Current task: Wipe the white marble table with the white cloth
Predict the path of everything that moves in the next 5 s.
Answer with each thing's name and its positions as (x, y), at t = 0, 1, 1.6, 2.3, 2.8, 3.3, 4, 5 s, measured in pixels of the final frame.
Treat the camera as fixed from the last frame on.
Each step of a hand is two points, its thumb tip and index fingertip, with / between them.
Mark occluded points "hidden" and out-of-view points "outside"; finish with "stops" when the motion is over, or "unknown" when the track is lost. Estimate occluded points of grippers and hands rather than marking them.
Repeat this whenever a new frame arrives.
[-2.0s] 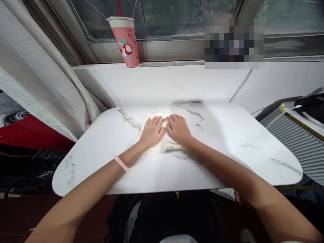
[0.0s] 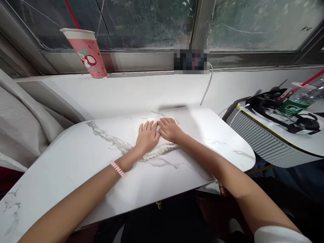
white cloth: (159, 139) (172, 135) (168, 120) (188, 153) (215, 157) (185, 124) (181, 118) (198, 164)
left hand: (157, 131)/(157, 124) (169, 128)/(168, 120) (167, 114)/(167, 108) (191, 147)/(185, 134) (218, 150)/(210, 139) (186, 115)/(184, 112) (183, 111)/(180, 108) (203, 158)/(196, 143)
right hand: (160, 129)/(157, 124) (170, 123)/(167, 120) (170, 109)/(167, 107) (190, 138)/(184, 131) (215, 142)/(208, 135) (185, 113)/(182, 111) (182, 110)/(180, 106) (199, 149)/(194, 140)

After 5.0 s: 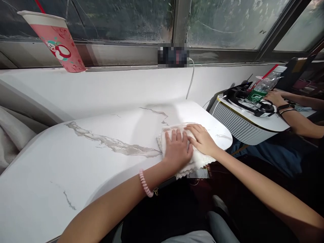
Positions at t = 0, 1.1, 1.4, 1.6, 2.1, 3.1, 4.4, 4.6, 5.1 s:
white cloth: (188, 150) (153, 120) (150, 117) (149, 116) (134, 121) (119, 152) (94, 134) (92, 148) (69, 203)
left hand: (191, 144)/(185, 132) (152, 110)/(152, 107) (149, 107)/(149, 104) (148, 107)/(148, 104) (133, 114)/(134, 110) (117, 145)/(120, 134) (89, 128)/(94, 122) (89, 141)/(96, 133) (75, 193)/(80, 168)
right hand: (188, 137)/(183, 130) (154, 108)/(152, 106) (150, 105)/(149, 103) (150, 104)/(151, 103) (137, 111)/(136, 109) (122, 140)/(118, 133) (94, 124)/(92, 122) (94, 138)/(93, 131) (75, 192)/(67, 170)

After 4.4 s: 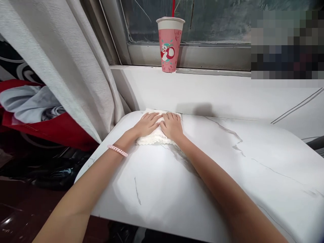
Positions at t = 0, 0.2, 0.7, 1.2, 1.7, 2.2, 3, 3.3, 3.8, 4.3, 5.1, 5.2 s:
white cloth: (159, 128) (157, 143) (140, 196) (102, 183) (134, 131) (141, 118) (134, 138) (124, 186) (163, 216) (172, 142) (190, 126) (193, 127)
left hand: (159, 122)/(162, 117) (159, 137)/(163, 129) (144, 187)/(153, 164) (105, 170)/(115, 152) (136, 124)/(140, 118) (143, 109)/(145, 106) (134, 129)/(139, 122) (126, 171)/(134, 153) (163, 199)/(168, 174) (173, 134)/(174, 126) (191, 118)/(191, 113) (195, 120)/(194, 114)
right hand: (163, 121)/(161, 117) (163, 135)/(162, 127) (146, 187)/(144, 161) (104, 174)/(109, 151) (136, 125)/(137, 116) (145, 109)/(145, 108) (136, 132)/(138, 123) (127, 175)/(132, 155) (167, 207)/(162, 177) (177, 135)/(175, 127) (195, 120)/(192, 113) (199, 121)/(196, 114)

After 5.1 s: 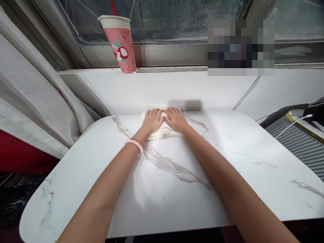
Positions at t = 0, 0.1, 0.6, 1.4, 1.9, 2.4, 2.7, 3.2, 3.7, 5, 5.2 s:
white cloth: (163, 124) (166, 125) (171, 175) (215, 196) (194, 136) (190, 124) (207, 126) (217, 140) (252, 187) (241, 140) (230, 130)
left hand: (162, 117)/(162, 111) (165, 118)/(165, 112) (170, 162)/(169, 146) (217, 187)/(212, 161) (195, 127)/(193, 120) (192, 115)/(190, 110) (209, 117)/(204, 111) (221, 132)/(213, 122) (255, 177)/(238, 154) (243, 131)/(234, 122) (234, 121)/(228, 115)
right hand: (166, 117)/(163, 111) (170, 118)/(167, 112) (173, 164)/(169, 148) (218, 182)/(209, 159) (196, 126)/(191, 120) (193, 115)/(189, 111) (209, 116)/(204, 111) (221, 132)/(214, 123) (251, 177)/(241, 156) (242, 130)/(234, 124) (234, 121)/(227, 116)

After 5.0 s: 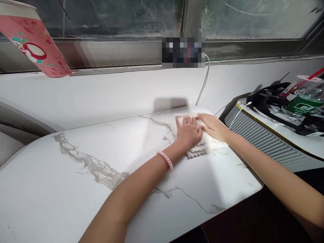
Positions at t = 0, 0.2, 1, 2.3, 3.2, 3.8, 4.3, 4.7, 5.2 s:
white cloth: (200, 136) (192, 126) (187, 125) (170, 177) (150, 128) (132, 138) (138, 180) (125, 224) (100, 192)
left hand: (200, 126)/(194, 118) (193, 118)/(190, 112) (190, 118)/(186, 111) (173, 168)/(168, 150) (148, 120)/(149, 114) (131, 130)/(131, 122) (138, 170)/(138, 152) (128, 210)/(131, 179) (98, 186)/(104, 164)
right hand: (199, 126)/(194, 120) (193, 118)/(188, 113) (189, 117)/(186, 111) (173, 164)/(167, 151) (150, 119)/(148, 114) (134, 128)/(131, 122) (141, 168)/(136, 154) (131, 205)/(126, 183) (104, 180)/(103, 166)

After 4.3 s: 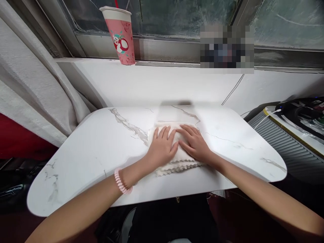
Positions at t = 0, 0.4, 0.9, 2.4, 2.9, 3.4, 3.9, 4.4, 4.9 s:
white cloth: (176, 150) (171, 172) (149, 151) (122, 125) (98, 173) (71, 174) (97, 131) (106, 119) (103, 126)
left hand: (177, 142)/(175, 131) (173, 164)/(172, 147) (150, 146)/(151, 134) (120, 120)/(124, 113) (99, 167)/(107, 146) (72, 167)/(84, 148) (97, 124)/(103, 116) (106, 112)/(110, 107) (101, 119)/(106, 113)
right hand: (180, 141)/(175, 131) (176, 162)/(171, 147) (153, 143)/(150, 134) (125, 119)/(123, 115) (104, 165)/(107, 147) (71, 170)/(80, 149) (99, 125)/(101, 118) (107, 112)/(108, 108) (105, 120)/(106, 115)

